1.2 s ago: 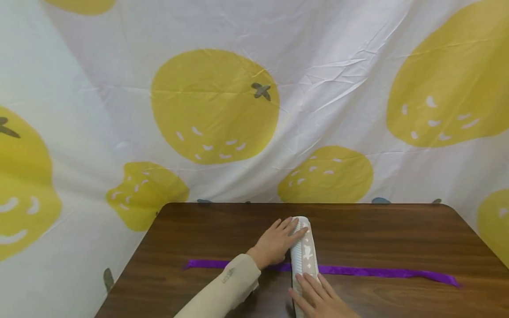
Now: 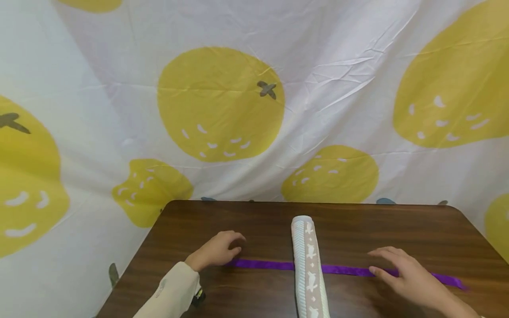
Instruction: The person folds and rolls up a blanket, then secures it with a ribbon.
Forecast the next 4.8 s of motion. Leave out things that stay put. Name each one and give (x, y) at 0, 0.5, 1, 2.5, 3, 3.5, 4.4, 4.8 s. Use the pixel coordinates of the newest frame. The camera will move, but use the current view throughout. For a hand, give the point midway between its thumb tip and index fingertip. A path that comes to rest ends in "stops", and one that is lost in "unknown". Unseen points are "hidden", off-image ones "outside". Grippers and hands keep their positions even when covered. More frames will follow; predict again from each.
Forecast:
purple ribbon: (328, 269) (328, 269) (327, 269) (327, 269) (327, 270) (327, 269) (323, 261) (320, 262)
left hand: (247, 240) (231, 244) (229, 254) stops
right hand: (364, 256) (392, 254) (400, 264) (402, 264) unknown

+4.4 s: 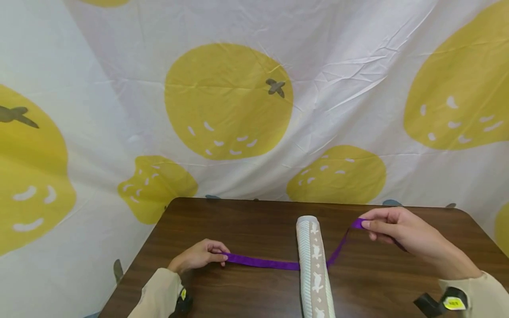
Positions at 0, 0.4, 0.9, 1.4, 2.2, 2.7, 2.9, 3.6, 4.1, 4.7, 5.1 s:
purple ribbon: (329, 262) (326, 263) (253, 262) (312, 265) (309, 266) (311, 265) (313, 264) (293, 278) (292, 279) (302, 271) (307, 268)
left hand: (233, 252) (233, 252) (233, 251) (233, 251) (233, 251) (233, 250) (233, 249) (232, 242) (236, 241) (240, 245) (247, 253)
right hand: (357, 221) (313, 229) (269, 259) (254, 285) (234, 306) (249, 294) (255, 283) (254, 247) (247, 243) (263, 251) (279, 248)

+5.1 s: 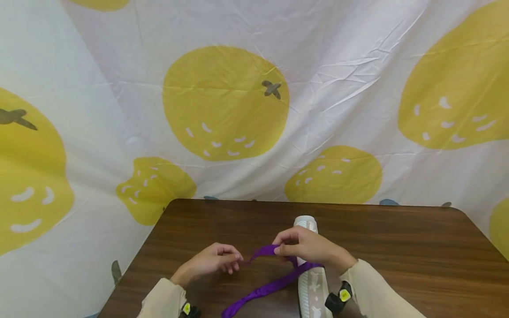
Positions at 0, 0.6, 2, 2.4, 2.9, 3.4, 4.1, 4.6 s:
left hand: (245, 253) (261, 271) (265, 284) (266, 281) (265, 281) (271, 275) (302, 257) (303, 255)
right hand: (277, 248) (305, 246) (365, 261) (381, 263) (392, 267) (367, 265) (319, 253) (318, 255)

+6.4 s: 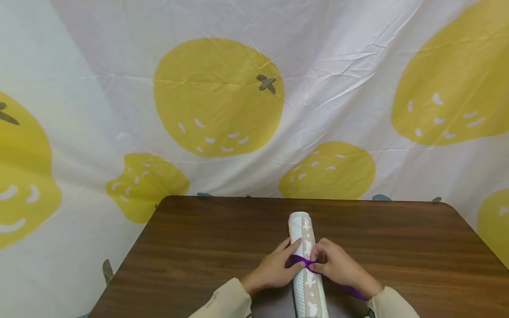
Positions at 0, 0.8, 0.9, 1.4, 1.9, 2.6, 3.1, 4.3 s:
right hand: (311, 258) (310, 251) (311, 253) (311, 252) (306, 255) (306, 254) (303, 251) (308, 257)

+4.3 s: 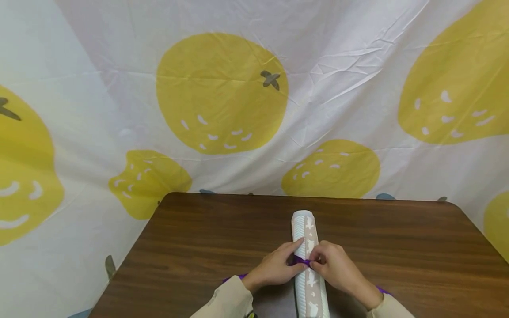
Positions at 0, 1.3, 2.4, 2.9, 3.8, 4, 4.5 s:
right hand: (311, 257) (317, 256) (333, 268) (335, 263) (327, 256) (322, 258) (328, 253)

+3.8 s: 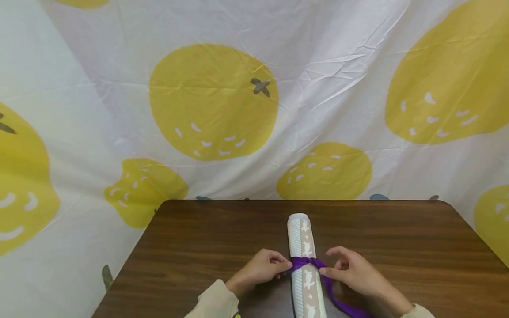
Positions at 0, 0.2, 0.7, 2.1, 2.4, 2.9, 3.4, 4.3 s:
left hand: (291, 261) (292, 262) (290, 259) (278, 257) (279, 259) (284, 263) (288, 266) (299, 256)

